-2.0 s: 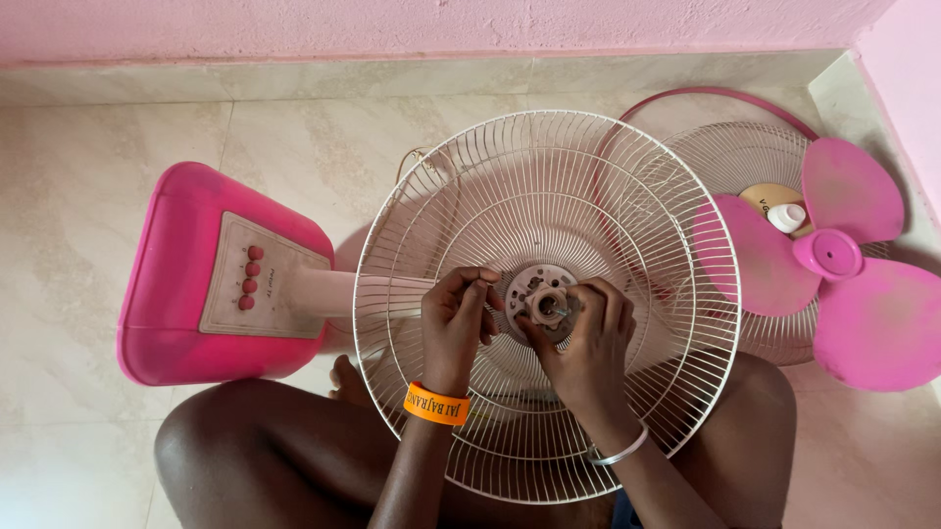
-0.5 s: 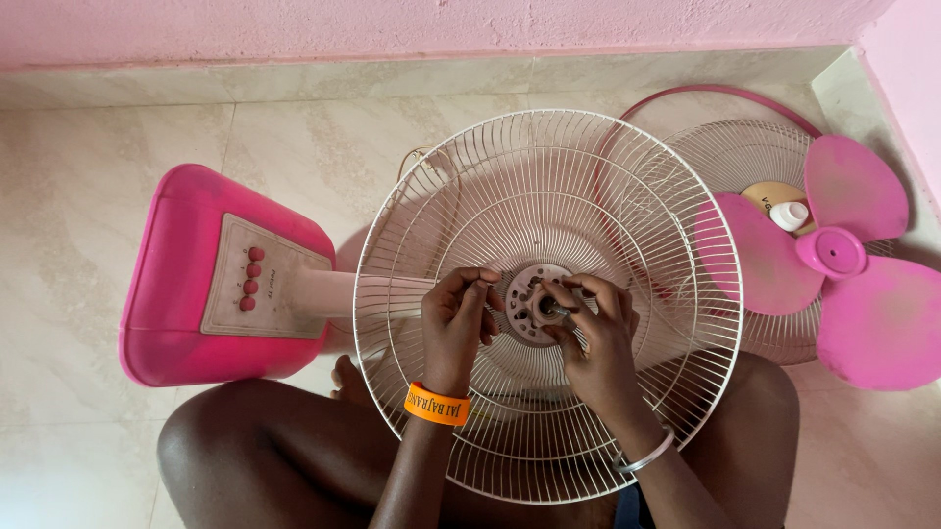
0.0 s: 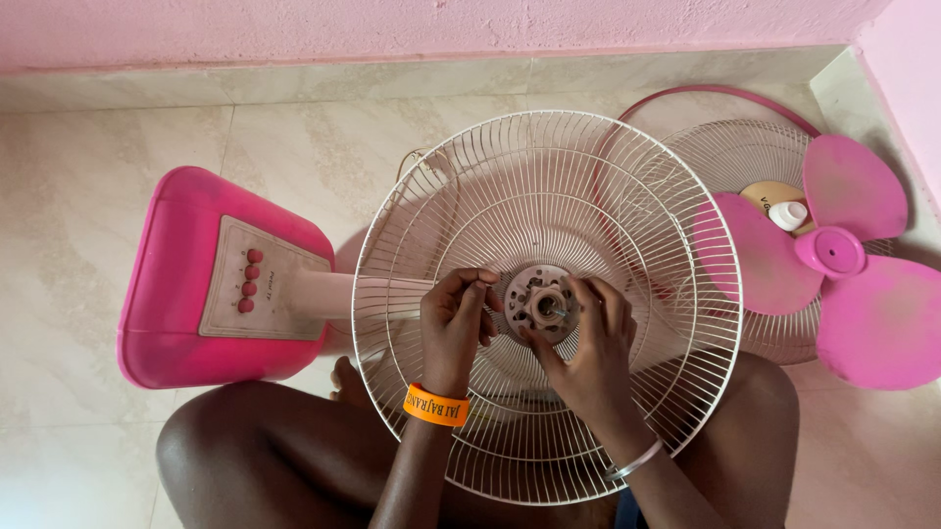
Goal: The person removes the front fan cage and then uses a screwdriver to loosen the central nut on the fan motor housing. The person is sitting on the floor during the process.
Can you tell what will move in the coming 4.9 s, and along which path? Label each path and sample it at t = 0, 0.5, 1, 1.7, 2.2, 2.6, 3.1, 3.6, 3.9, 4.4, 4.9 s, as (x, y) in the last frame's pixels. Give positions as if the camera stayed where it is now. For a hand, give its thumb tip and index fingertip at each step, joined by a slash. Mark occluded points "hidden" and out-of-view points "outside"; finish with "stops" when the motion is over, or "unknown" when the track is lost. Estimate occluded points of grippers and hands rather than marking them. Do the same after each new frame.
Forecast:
left hand: (478, 282)/(495, 279) (479, 281)/(495, 277) (479, 282)/(495, 277) (516, 308)/(528, 278) (520, 312)/(530, 290) (518, 316)/(525, 297) (514, 306)/(531, 271) (520, 307)/(534, 282) (517, 309)/(530, 290) (518, 310)/(528, 296) (518, 309)/(526, 298)
right hand: (523, 332)/(570, 277) (525, 330)/(559, 284) (534, 328)/(550, 280) (548, 326)/(556, 268) (533, 338)/(561, 278) (548, 330)/(560, 281) (527, 344)/(561, 282) (528, 337)/(559, 280) (536, 337)/(559, 284) stops

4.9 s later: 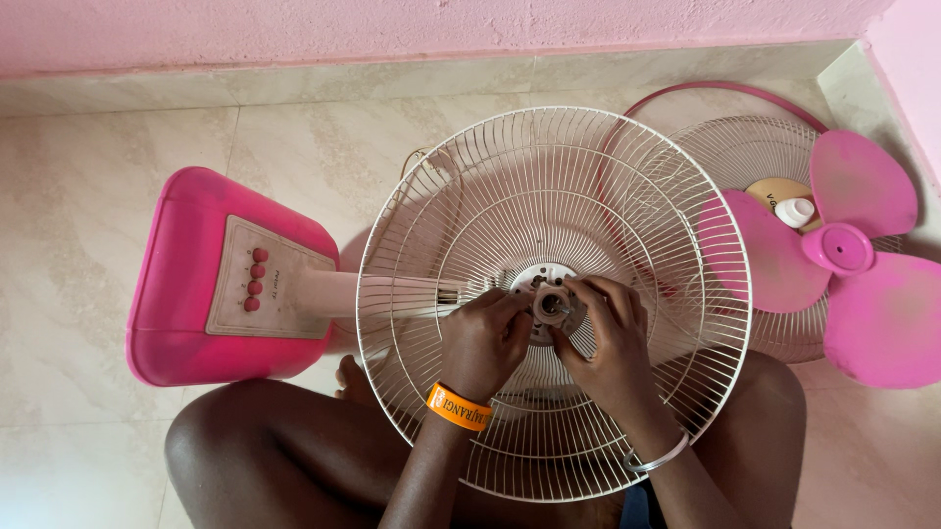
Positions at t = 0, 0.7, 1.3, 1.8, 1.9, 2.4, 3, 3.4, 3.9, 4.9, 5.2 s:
white plastic lock nut: (553, 306) (553, 307) (555, 309) (562, 309) (568, 307) (571, 309) (610, 297) (671, 282) (794, 269) (777, 257) (771, 259)
right hand: (546, 337)/(566, 281) (550, 338)/(564, 283) (554, 336)/(569, 286) (560, 335)/(581, 285) (566, 333)/(588, 283) (568, 334)/(592, 283) (603, 325)/(640, 274) (660, 316)/(715, 271) (773, 295)/(838, 265) (763, 275)/(803, 265) (761, 278)/(801, 265)

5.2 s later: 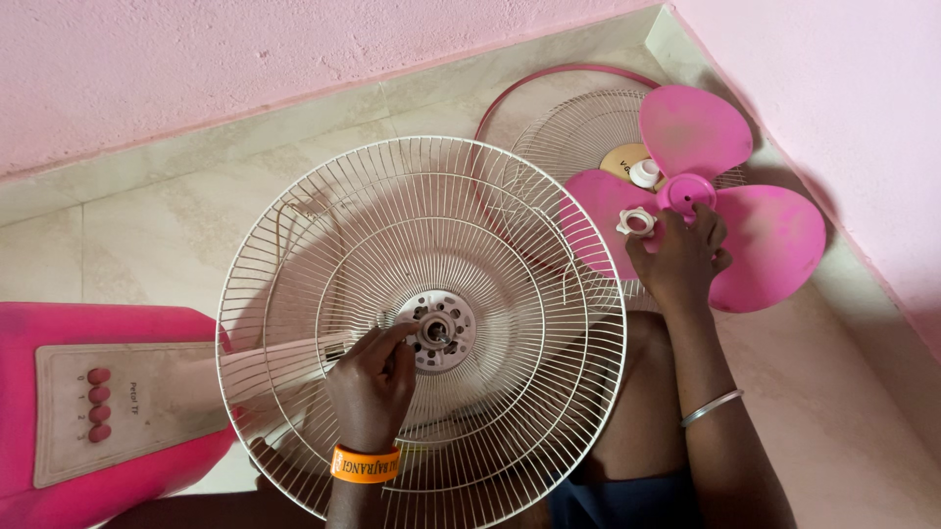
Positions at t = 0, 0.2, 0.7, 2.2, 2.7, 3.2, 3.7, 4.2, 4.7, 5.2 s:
left hand: (399, 338)/(410, 325) (399, 339)/(410, 324) (400, 340)/(410, 325) (325, 352)/(343, 328) (209, 363)/(215, 333) (227, 349)/(252, 333) (233, 348)/(253, 337) (267, 368)/(264, 328) (270, 380)/(254, 333) (236, 356)/(269, 329)
right hand: (631, 243)/(659, 223) (630, 247)/(659, 222) (612, 229)/(622, 208) (599, 270)/(613, 245) (582, 278)/(576, 278) (583, 276)/(576, 276) (586, 281)/(580, 270) (584, 281)/(577, 275) stops

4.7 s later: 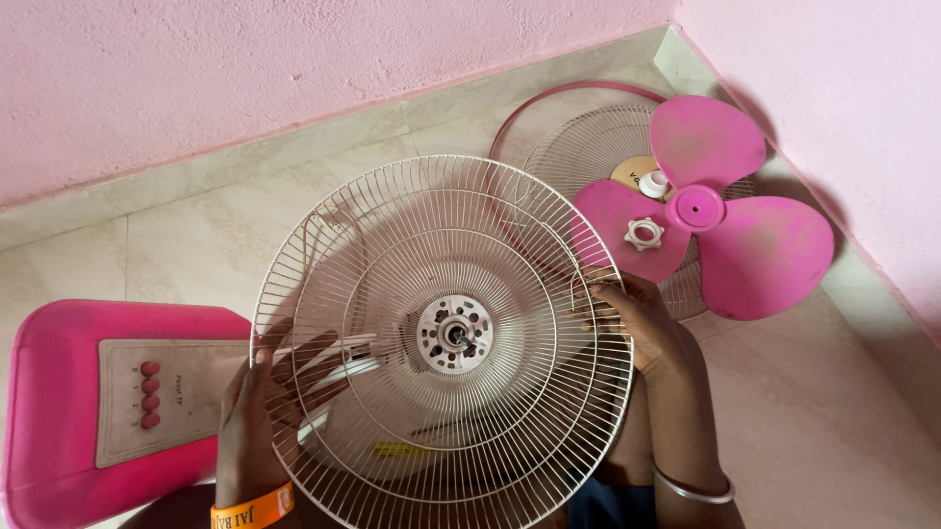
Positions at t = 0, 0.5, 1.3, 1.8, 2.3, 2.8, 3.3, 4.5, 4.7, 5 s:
left hand: (287, 376)/(274, 332) (257, 353)/(288, 329) (257, 350)/(290, 327) (253, 354)/(290, 330) (252, 353)/(286, 326) (287, 390)/(260, 340) (286, 412)/(250, 355) (291, 433)/(245, 359) (282, 431)/(247, 356) (279, 435)/(251, 357)
right hand: (596, 288)/(589, 282) (599, 292)/(591, 286) (599, 293)/(593, 283) (601, 292)/(595, 283) (607, 291)/(598, 284) (611, 287)/(602, 279) (619, 286)/(610, 281) (633, 284)/(616, 282) stops

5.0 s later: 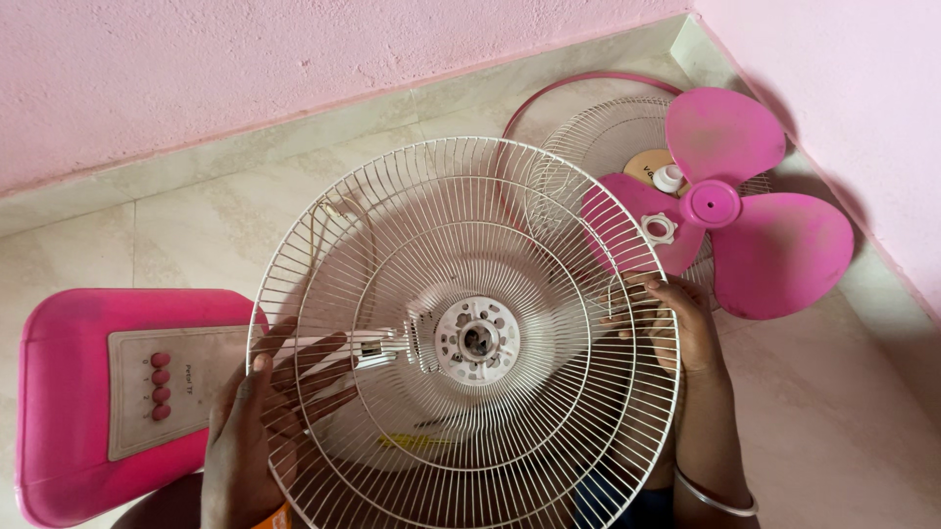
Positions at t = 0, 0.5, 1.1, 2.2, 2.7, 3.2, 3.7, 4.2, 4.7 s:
white wire fan cage: (475, 341) (476, 341) (477, 341) (478, 338) (483, 335) (489, 333) (490, 326) (494, 301) (535, 228)
pink and white fan body with motor: (237, 367) (237, 367) (237, 367) (237, 367) (237, 367) (237, 367) (237, 367) (237, 367) (255, 356)
left hand: (288, 435)/(259, 356) (298, 430)/(258, 358) (290, 426)/(256, 358) (288, 425)/(255, 356) (297, 411)/(263, 351) (259, 358)/(301, 331) (260, 355)/(310, 325) (252, 351)/(321, 308) (338, 326)/(368, 308)
right hand: (654, 283)/(634, 282) (657, 284)/(634, 281) (665, 284)/(639, 279) (665, 275)/(639, 276) (674, 276)/(639, 273) (687, 285)/(658, 287) (681, 302)/(650, 280) (692, 296)/(665, 285) (723, 282)/(691, 250)

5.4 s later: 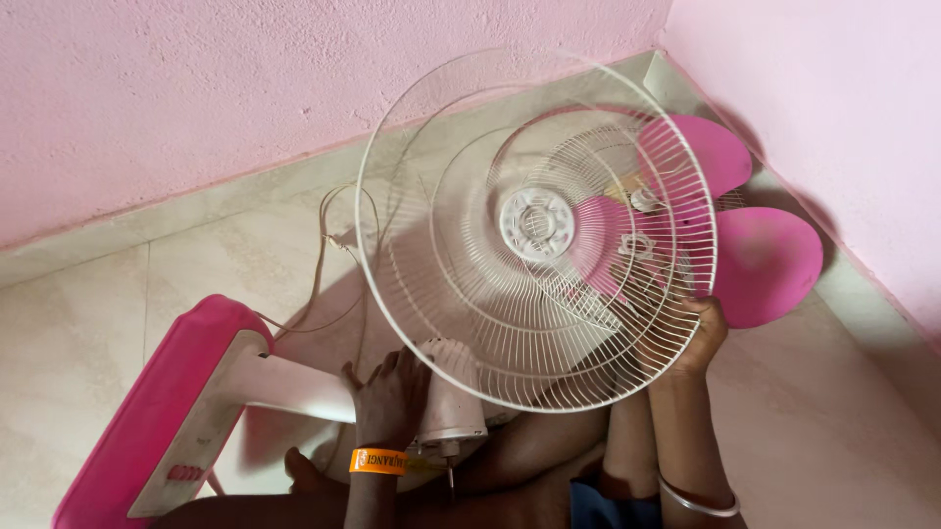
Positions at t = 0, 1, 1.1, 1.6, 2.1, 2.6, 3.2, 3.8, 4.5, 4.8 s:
white wire fan cage: (537, 225) (632, 171) (633, 171) (634, 175) (626, 176) stops
left hand: (423, 366)/(412, 352) (301, 399)/(325, 396) (302, 398)/(325, 395) (305, 393)/(331, 397) (308, 391)/(332, 396) (305, 389)/(330, 395) (303, 387)/(328, 395) (304, 380)/(330, 391) (312, 383)/(337, 385) (308, 388)/(333, 388)
right hand: (691, 294)/(672, 266) (713, 277)/(710, 255) (714, 277)/(710, 252) (710, 274)/(704, 246) (718, 246)/(702, 236) (696, 247)/(697, 243) (706, 248)/(700, 247) (493, 332)/(502, 312) (459, 356)/(458, 339) (462, 354)/(462, 343)

